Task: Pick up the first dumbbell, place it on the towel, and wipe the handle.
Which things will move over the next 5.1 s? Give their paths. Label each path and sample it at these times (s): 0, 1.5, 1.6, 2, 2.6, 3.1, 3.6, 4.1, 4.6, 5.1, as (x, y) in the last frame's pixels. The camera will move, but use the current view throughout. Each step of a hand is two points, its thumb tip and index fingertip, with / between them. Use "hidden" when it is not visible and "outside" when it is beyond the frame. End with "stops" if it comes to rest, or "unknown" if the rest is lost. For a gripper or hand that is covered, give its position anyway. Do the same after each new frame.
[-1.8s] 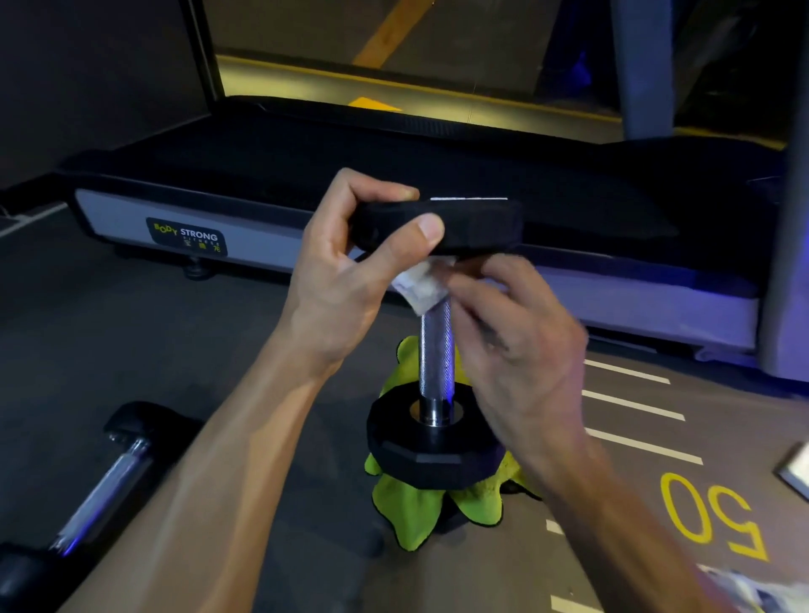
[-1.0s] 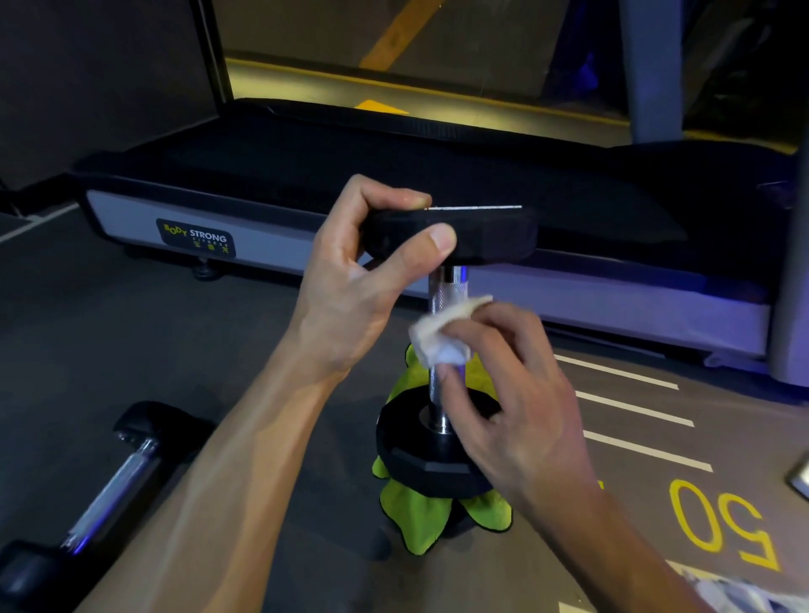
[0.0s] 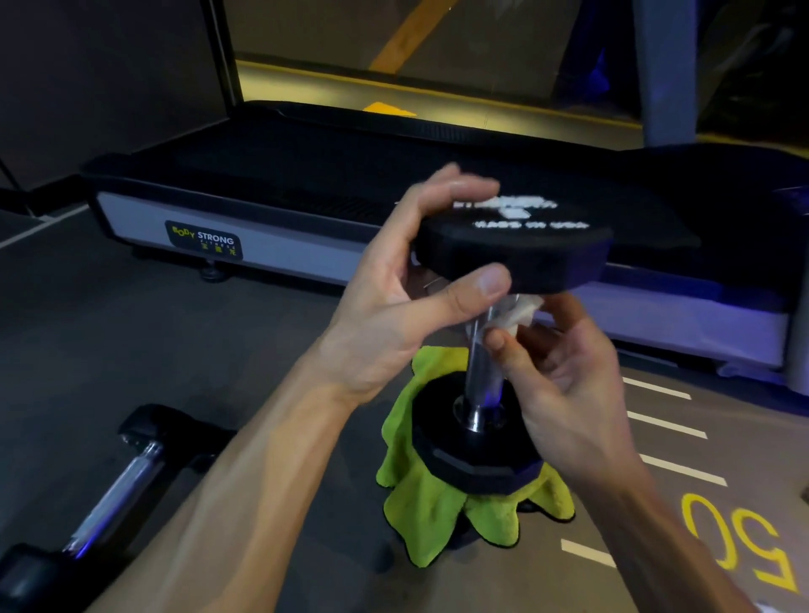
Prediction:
black dumbbell with thin faceted heads: (488, 354) (516, 334) (512, 332) (514, 330) (515, 327) (516, 337) (510, 335) (513, 331) (511, 329) (508, 337)
white wet wipe: (513, 312) (430, 409) (482, 410) (477, 396) (487, 363) (533, 275) (503, 281) (506, 296) (497, 316) (515, 297)
left hand: (498, 284)/(494, 203) (509, 243)/(509, 201) (501, 239)/(500, 196) (519, 233)/(515, 192) (520, 230)/(514, 191) (527, 235)/(522, 191) (523, 233)/(514, 192) (522, 228)/(519, 188) (517, 228)/(514, 189) (507, 239)/(505, 196)
right hand: (491, 334)/(503, 310) (454, 401)/(430, 417) (490, 405)/(469, 416) (489, 404)/(478, 397) (497, 356)/(490, 351) (547, 288)/(537, 277) (521, 310)/(513, 284) (503, 362)/(508, 302) (497, 354)/(510, 276) (532, 327)/(527, 296)

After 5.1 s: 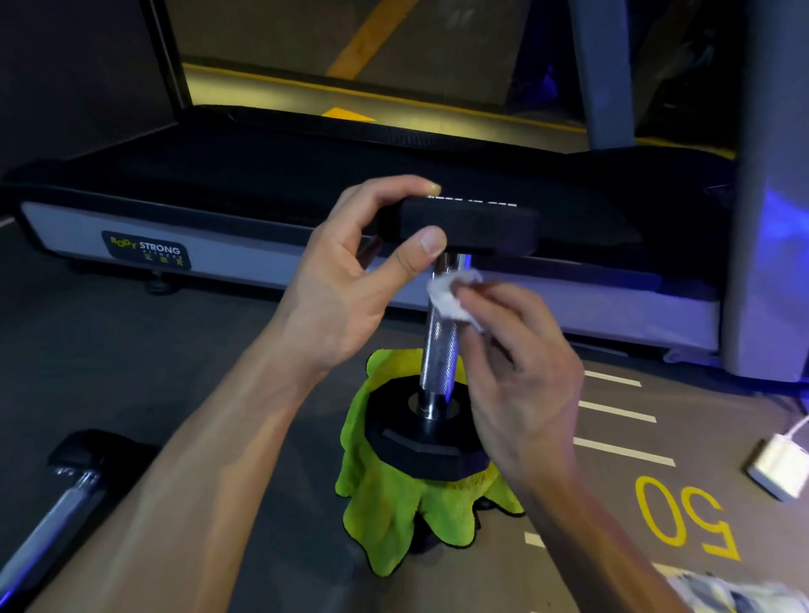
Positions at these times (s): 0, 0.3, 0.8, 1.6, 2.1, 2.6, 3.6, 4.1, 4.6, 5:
white wet wipe: (451, 294) (438, 307) (382, 410) (428, 357) (453, 303) (464, 305) (467, 297) (454, 285) (430, 299) (426, 295)
left hand: (435, 237)/(431, 194) (426, 238)/(422, 198) (452, 232)/(424, 194) (470, 234)/(447, 199) (470, 237)/(449, 199) (466, 235)/(441, 198) (456, 235)/(433, 196) (464, 235)/(439, 193) (437, 227)/(415, 190) (442, 230)/(416, 192)
right hand: (470, 324)/(463, 293) (469, 322)/(455, 298) (421, 421)/(405, 420) (442, 376)/(431, 364) (463, 321)/(453, 313) (478, 318)/(465, 305) (471, 310)/(464, 325) (441, 270)/(434, 281) (459, 299)/(452, 255) (450, 251)/(415, 278)

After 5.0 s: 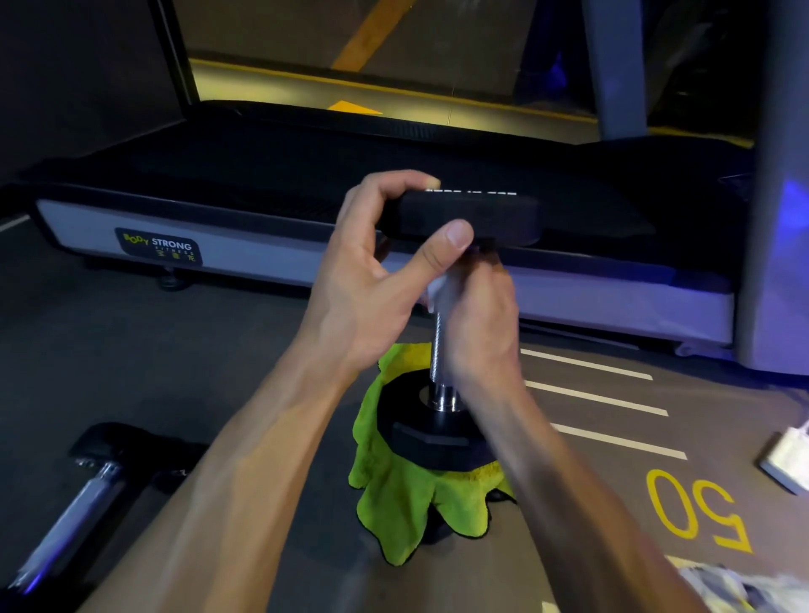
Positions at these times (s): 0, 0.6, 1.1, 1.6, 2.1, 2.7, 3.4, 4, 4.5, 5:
black dumbbell with thin faceted heads: (449, 326) (447, 324) (426, 324) (426, 324) (434, 331) (453, 333) (460, 329) (459, 321) stops
white wet wipe: (441, 289) (463, 277) (437, 287) (438, 262) (421, 313) (453, 319) (472, 307) (467, 389) (472, 391) (449, 383)
left hand: (459, 224)/(432, 187) (445, 228)/(420, 190) (412, 224)/(387, 194) (423, 222)/(394, 190) (451, 231)/(420, 192) (478, 234)/(450, 193) (487, 230)/(452, 190) (484, 221)/(453, 185) (482, 217)/(451, 183) (489, 221)/(453, 185)
right hand: (464, 245)/(429, 272) (461, 247)/(434, 284) (429, 243)/(408, 282) (422, 250)/(415, 279) (449, 252)/(428, 269) (461, 327)/(457, 287) (493, 265)/(428, 335) (445, 396)/(443, 393) (455, 387)/(461, 367) (427, 393)/(440, 372)

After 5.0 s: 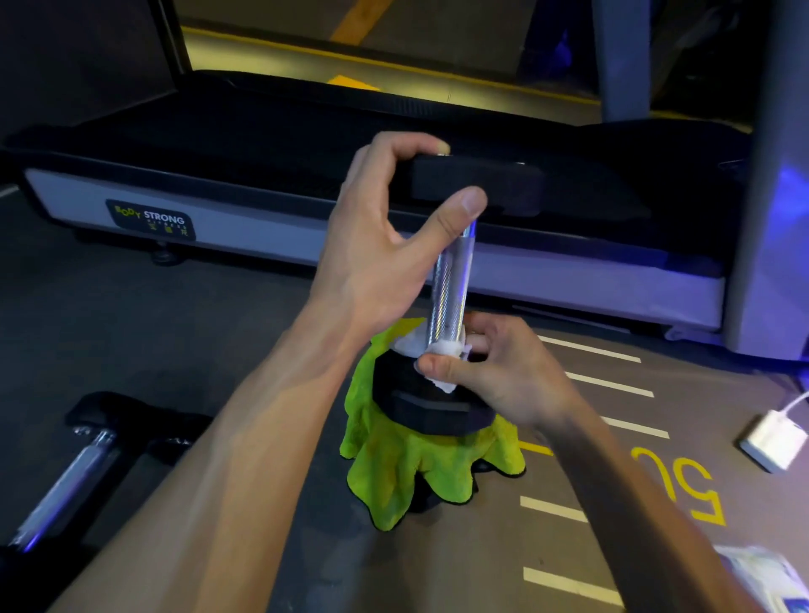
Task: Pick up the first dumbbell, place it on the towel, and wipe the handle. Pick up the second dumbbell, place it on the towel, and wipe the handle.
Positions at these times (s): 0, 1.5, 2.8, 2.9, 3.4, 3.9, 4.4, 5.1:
black dumbbell with thin faceted heads: (450, 291) (435, 285) (405, 290) (386, 313) (240, 489) (269, 483) (276, 489) (276, 489)
white wet wipe: (437, 354) (441, 325) (422, 363) (405, 372) (290, 562) (296, 564) (290, 570) (281, 575)
left hand: (478, 188)/(444, 151) (451, 184)/(421, 152) (409, 264)/(421, 287) (384, 282)/(401, 299) (262, 444)/(255, 482) (280, 447)/(278, 475) (160, 472)/(146, 485) (175, 454)/(176, 479)
right hand: (416, 362)/(429, 343) (453, 269)/(413, 300) (404, 348)/(401, 365) (393, 350)/(387, 371) (296, 531)/(302, 558) (298, 529)/(304, 571) (298, 535)/(288, 568) (292, 540)/(276, 569)

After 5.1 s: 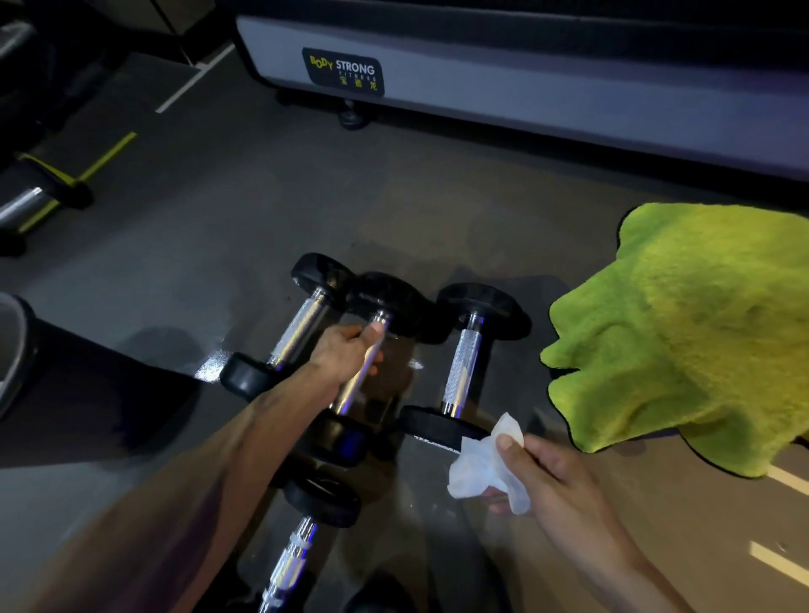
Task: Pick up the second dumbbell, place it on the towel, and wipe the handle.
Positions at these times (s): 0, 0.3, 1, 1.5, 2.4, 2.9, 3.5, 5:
black dumbbell with thick glossy heads: (360, 368) (418, 268) outside outside outside outside outside outside
white wet wipe: (488, 468) (533, 471) outside outside outside outside outside outside
left hand: (379, 322)/(380, 344) (420, 192)/(441, 229) outside outside unknown
right hand: (501, 440)/(482, 460) (537, 447)/(529, 462) outside outside outside outside outside outside

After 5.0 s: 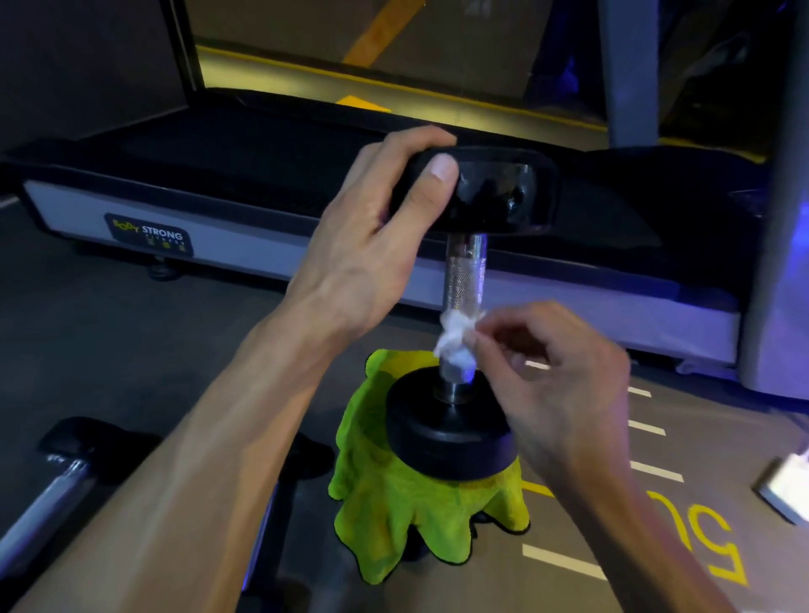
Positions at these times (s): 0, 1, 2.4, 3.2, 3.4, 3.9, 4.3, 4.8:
white wet wipe: (458, 339) (472, 323) (457, 371) (454, 389) (456, 305) (448, 367) (429, 397) (454, 369)
left hand: (440, 158)/(455, 138) (431, 160)/(447, 137) (497, 187)/(447, 144) (457, 197)/(446, 153) (478, 201)/(466, 157) (479, 193)/(459, 148) (482, 197)/(462, 150) (478, 191)/(458, 148)
right hand: (471, 334)/(477, 332) (470, 383)/(453, 327) (431, 407)/(423, 407) (454, 397)/(471, 399) (478, 297)/(485, 304) (455, 361)/(469, 370) (444, 385)/(453, 392) (454, 382)/(453, 373)

